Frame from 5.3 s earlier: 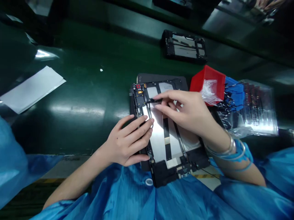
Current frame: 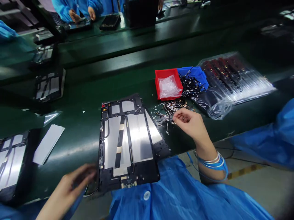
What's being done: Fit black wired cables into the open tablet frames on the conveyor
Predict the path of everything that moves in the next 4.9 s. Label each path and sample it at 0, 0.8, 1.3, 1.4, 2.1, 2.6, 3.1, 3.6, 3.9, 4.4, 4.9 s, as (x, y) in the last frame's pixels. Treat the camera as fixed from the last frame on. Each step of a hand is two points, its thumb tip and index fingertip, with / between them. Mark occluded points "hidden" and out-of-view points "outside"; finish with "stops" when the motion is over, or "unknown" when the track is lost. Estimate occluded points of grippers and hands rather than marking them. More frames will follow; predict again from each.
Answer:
thin black cable: (174, 119) (144, 113) (140, 108) (143, 107) (136, 116) (122, 120) (110, 139) (113, 138) (112, 137) (111, 133) (113, 130)
right hand: (173, 118)/(174, 119) (143, 108)/(146, 111) (143, 103)/(140, 108) (154, 91)/(150, 94) (142, 110)/(139, 115) (127, 119)/(123, 124) (108, 139)/(108, 137) (110, 133)/(111, 131) (106, 134)/(112, 132) (108, 128)/(112, 128) (109, 126)/(112, 128)

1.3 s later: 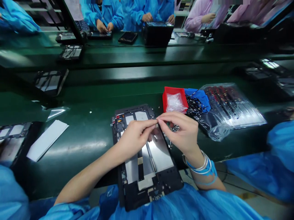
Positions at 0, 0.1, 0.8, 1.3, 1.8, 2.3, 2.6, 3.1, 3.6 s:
thin black cable: (157, 120) (158, 119) (152, 127) (142, 129) (123, 145) (125, 145) (124, 143) (123, 139) (125, 136)
left hand: (154, 125)/(162, 130) (153, 124)/(161, 123) (148, 129)/(160, 115) (141, 133)/(146, 113) (109, 167)/(112, 156) (116, 169)/(120, 156) (117, 169)/(120, 158) (121, 175)/(126, 153) (122, 175)/(128, 152)
right hand: (161, 117)/(157, 120) (171, 107)/(166, 109) (158, 122)/(154, 126) (146, 129)/(141, 133) (121, 145)/(121, 143) (122, 139)/(123, 137) (119, 140)/(124, 138) (120, 133)/(124, 134) (121, 132)/(124, 134)

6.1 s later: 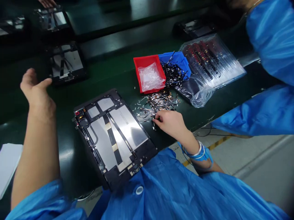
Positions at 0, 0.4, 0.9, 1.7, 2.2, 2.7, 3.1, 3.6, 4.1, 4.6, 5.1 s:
thin black cable: (153, 120) (154, 120) (140, 122) (129, 113) (127, 114) (124, 114) (124, 114) (117, 115) (89, 140) (91, 141) (91, 136)
left hand: (54, 83)/(38, 67) (90, 100)/(86, 83) (144, 130)/(144, 124) (128, 120)/(138, 121) (127, 121)/(137, 115) (126, 117)/(131, 125) (122, 119)/(131, 122) (120, 123)/(129, 118) (79, 171)/(73, 162) (94, 165)/(92, 154) (98, 167)/(97, 146)
right hand: (155, 119)/(156, 120) (156, 120)/(156, 122) (139, 115)/(144, 117) (132, 111)/(127, 115) (130, 114)/(123, 116) (127, 114)/(121, 118) (128, 110)/(124, 113) (121, 108)/(114, 112) (82, 146)/(82, 131) (80, 143)/(88, 134) (89, 134)/(93, 133)

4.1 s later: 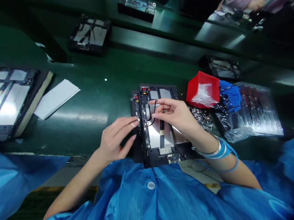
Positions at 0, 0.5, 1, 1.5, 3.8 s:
left hand: (134, 134)/(141, 124) (141, 136)/(145, 126) (151, 141)/(151, 123) (152, 142)/(152, 125) (119, 51)/(118, 34)
right hand: (150, 116)/(148, 104) (147, 113)/(151, 109) (151, 109)/(153, 111) (152, 110)/(153, 112) (192, 123)/(188, 124)

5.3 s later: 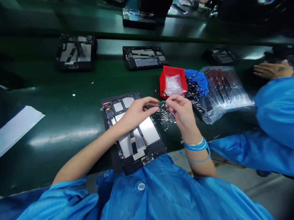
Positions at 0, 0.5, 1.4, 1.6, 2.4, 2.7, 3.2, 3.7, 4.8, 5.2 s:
open black tablet frame: (145, 57) (145, 57) (145, 57) (145, 57) (145, 57) (145, 57) (145, 57) (112, 56) (133, 131) (136, 130)
thin black cable: (163, 102) (151, 101) (146, 102) (147, 102) (145, 96) (150, 95) (151, 96) (165, 93) (153, 116) (113, 125)
left hand: (157, 108)/(160, 104) (151, 104)/(159, 103) (147, 106)/(148, 89) (146, 106)/(146, 88) (144, 97)/(149, 93) (149, 97)/(152, 93) (151, 100)/(153, 97) (100, 53)/(99, 56) (136, 191)/(139, 174) (93, 175)/(100, 170)
right hand: (164, 101)/(166, 102) (154, 99)/(148, 100) (147, 102)/(143, 104) (154, 97)/(150, 101) (151, 94)/(147, 95) (153, 96)/(150, 97) (155, 96)/(152, 97) (166, 89)/(161, 92) (146, 118)/(155, 112) (104, 128)/(117, 120)

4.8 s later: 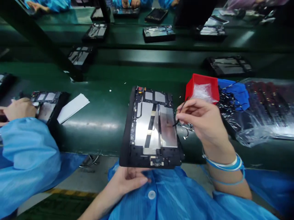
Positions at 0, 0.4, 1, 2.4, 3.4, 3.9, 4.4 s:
thin black cable: (179, 114) (138, 116) (137, 116) (141, 109) (138, 105) (140, 105) (140, 104)
left hand: (150, 179)/(153, 168) (118, 152)/(124, 149) (132, 136)/(134, 126) (136, 137)/(140, 128) (136, 137)/(141, 128) (137, 139)/(141, 127) (141, 125)/(142, 111)
right hand: (173, 114)/(181, 111) (134, 116)/(143, 113) (136, 113)/(141, 115) (146, 109)/(146, 108) (145, 107)/(142, 104) (142, 107)/(142, 106) (161, 108)/(160, 109)

